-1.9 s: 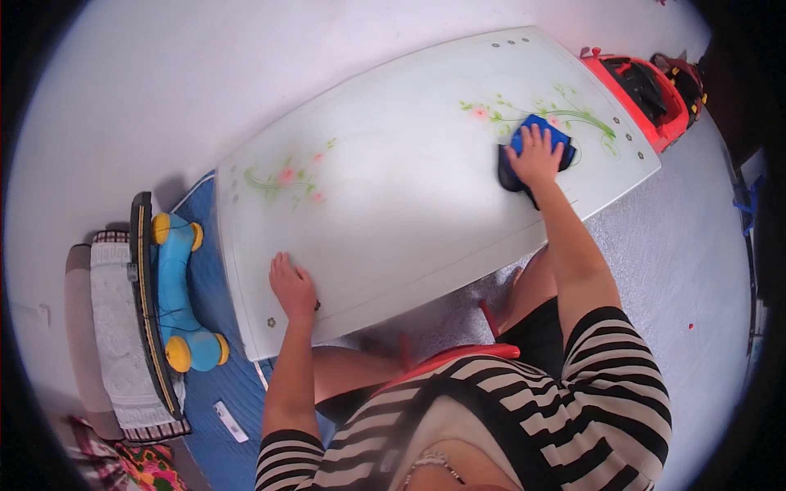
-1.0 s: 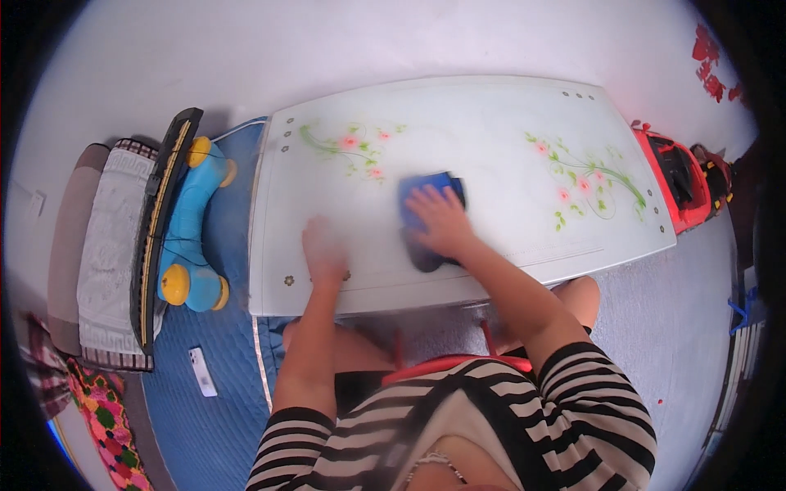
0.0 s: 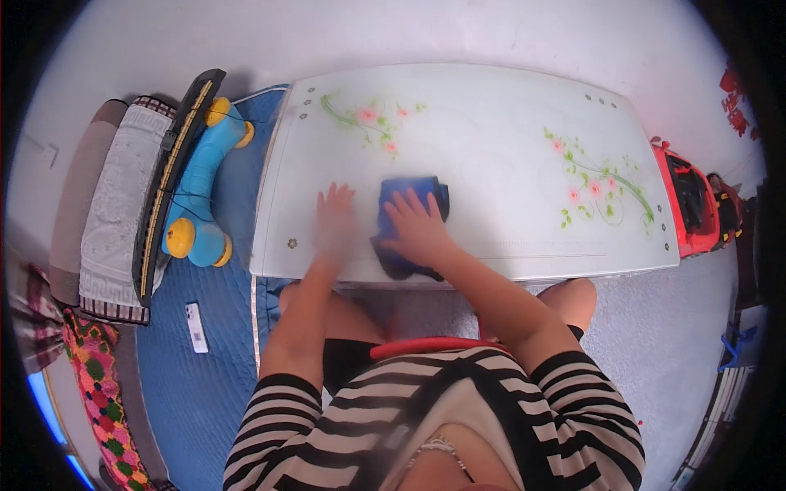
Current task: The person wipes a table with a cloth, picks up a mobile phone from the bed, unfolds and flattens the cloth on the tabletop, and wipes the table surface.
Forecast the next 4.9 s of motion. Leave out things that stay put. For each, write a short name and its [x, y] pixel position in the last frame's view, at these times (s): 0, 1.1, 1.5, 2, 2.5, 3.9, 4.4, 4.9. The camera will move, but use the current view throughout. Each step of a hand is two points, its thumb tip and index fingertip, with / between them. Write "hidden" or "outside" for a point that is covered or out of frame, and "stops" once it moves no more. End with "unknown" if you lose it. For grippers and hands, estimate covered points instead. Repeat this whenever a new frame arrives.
blue cloth with black edging: [411, 221] [406, 219] [382, 246] [372, 245] [363, 241] [403, 231] [410, 221] [420, 216]
left hand: [353, 209]/[353, 189] [358, 200]/[362, 191] [395, 222]/[410, 188] [309, 199]/[319, 149] [353, 206]/[363, 160] [303, 229]/[304, 176] [309, 223]/[310, 184] [401, 218]/[400, 196]
right hand: [385, 241]/[389, 201] [442, 208]/[436, 187] [426, 198]/[410, 168] [447, 253]/[438, 246] [444, 219]/[442, 210] [516, 187]/[513, 160] [528, 180]/[524, 158] [431, 219]/[430, 194]

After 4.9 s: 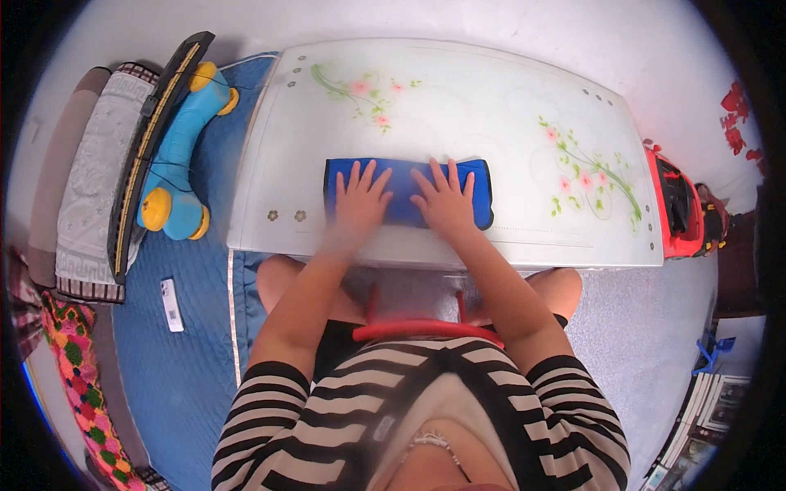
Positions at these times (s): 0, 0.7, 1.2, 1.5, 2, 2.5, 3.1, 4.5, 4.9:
blue cloth with black edging: [407, 193] [400, 111] [409, 157] [417, 216] [414, 192] [411, 131] [413, 109] [425, 228] [425, 228]
left hand: [386, 193]/[387, 171] [387, 114]/[383, 96] [393, 162]/[390, 137] [402, 226]/[399, 196] [402, 200]/[401, 171] [400, 136]/[397, 115] [398, 117]/[393, 99] outside/[380, 1] [429, 92]/[426, 84]
right hand: [417, 196]/[418, 170] [406, 112]/[410, 92] unknown

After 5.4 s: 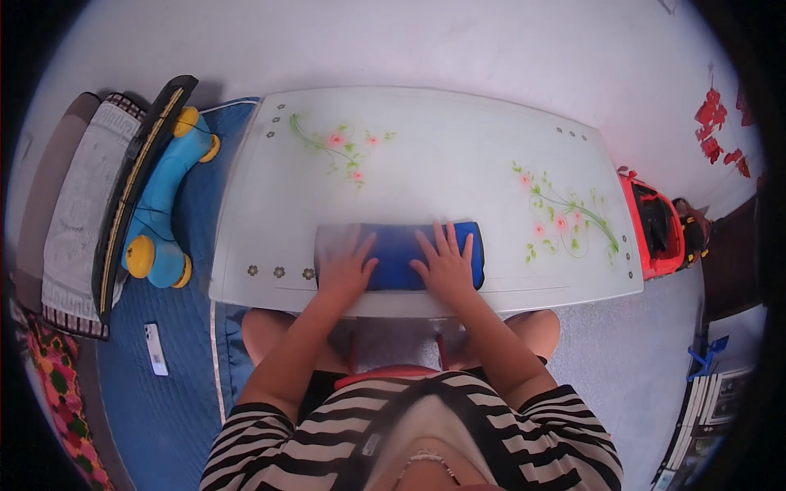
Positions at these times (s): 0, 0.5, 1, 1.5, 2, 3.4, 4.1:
blue cloth with black edging: [398, 257] [391, 188] [391, 158] [399, 227] [404, 272] [405, 166] [411, 258]
left hand: [373, 261]/[371, 235] [371, 192]/[369, 169] [372, 161]/[369, 142] [375, 229]/[373, 203] [381, 278]/[379, 248] [387, 170]/[382, 149] [388, 263]/[385, 234]
right hand: [415, 263]/[422, 233] [405, 191]/[413, 165] [402, 159]/[412, 139] [416, 231]/[422, 202] [420, 278]/[429, 247] [414, 171]/[425, 150] [427, 265]/[434, 235]

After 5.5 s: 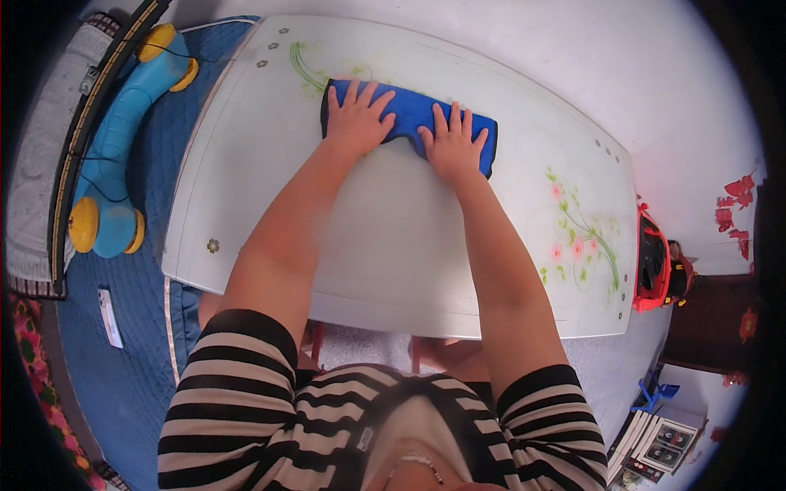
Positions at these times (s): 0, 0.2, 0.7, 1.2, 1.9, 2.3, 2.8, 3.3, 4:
blue cloth with black edging: [409, 119] [410, 114] [405, 184] [405, 269] [439, 194] [459, 143] [457, 144] [420, 235] [347, 206]
left hand: [390, 117]/[388, 93] [390, 112]/[387, 88] [379, 184]/[381, 152] [379, 270]/[383, 236] [420, 195]/[427, 164] [443, 144]/[446, 118] [439, 144]/[441, 118] [394, 233]/[400, 199] [320, 212]/[314, 178]

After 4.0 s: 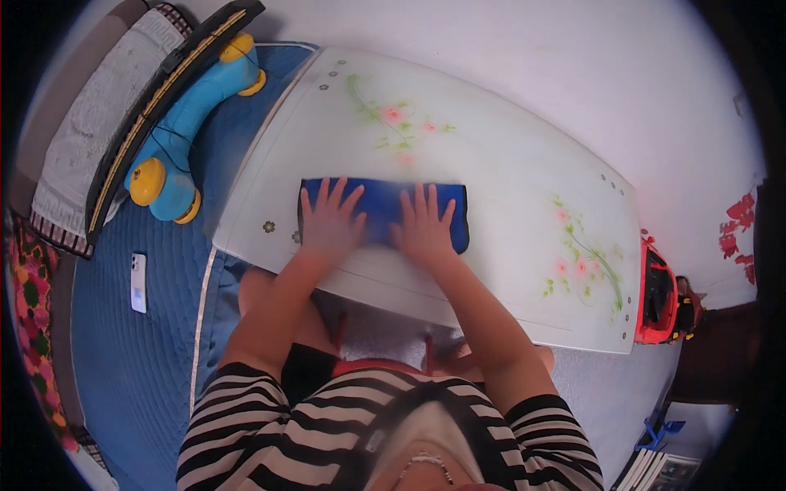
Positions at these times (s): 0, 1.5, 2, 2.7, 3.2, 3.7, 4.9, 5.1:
blue cloth with black edging: [383, 215] [391, 202] [417, 266] [455, 193] [467, 161] [468, 230] [502, 228] [513, 213]
left hand: [359, 218]/[358, 188] [370, 202]/[368, 174] [394, 262]/[398, 232] [438, 193]/[444, 168] [452, 164]/[455, 141] [444, 231]/[451, 205] [482, 230]/[488, 203] [498, 214]/[502, 190]
right hand: [391, 228]/[405, 194] [404, 216]/[413, 185] [426, 286]/[440, 253] [458, 199]/[477, 179] [474, 162]/[488, 147] [472, 243]/[491, 220] [511, 233]/[522, 216] [526, 214]/[536, 200]

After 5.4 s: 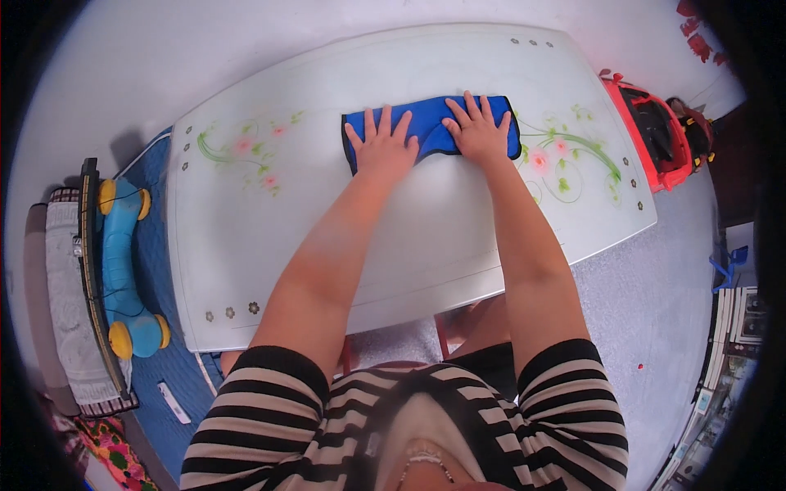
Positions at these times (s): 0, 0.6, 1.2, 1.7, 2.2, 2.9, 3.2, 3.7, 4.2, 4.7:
blue cloth with black edging: [430, 129] [413, 211] [385, 266] [359, 212] [328, 151] [332, 181] [348, 237] [356, 272] [330, 217] [302, 160]
left hand: [412, 140]/[403, 114] [386, 223]/[382, 191] [359, 281]/[351, 249] [339, 227]/[327, 197] [310, 162]/[299, 139] [311, 199]/[299, 173] [325, 254]/[312, 224] [336, 287]/[321, 257] [315, 234]/[302, 206] [288, 173]/[276, 152]
right hand: [445, 121]/[452, 101] [429, 213]/[437, 179] [397, 271]/[402, 232] [370, 214]/[374, 176] [336, 151]/[343, 119] [346, 185]/[346, 152] [363, 243]/[359, 207] [369, 280]/[368, 241] unknown

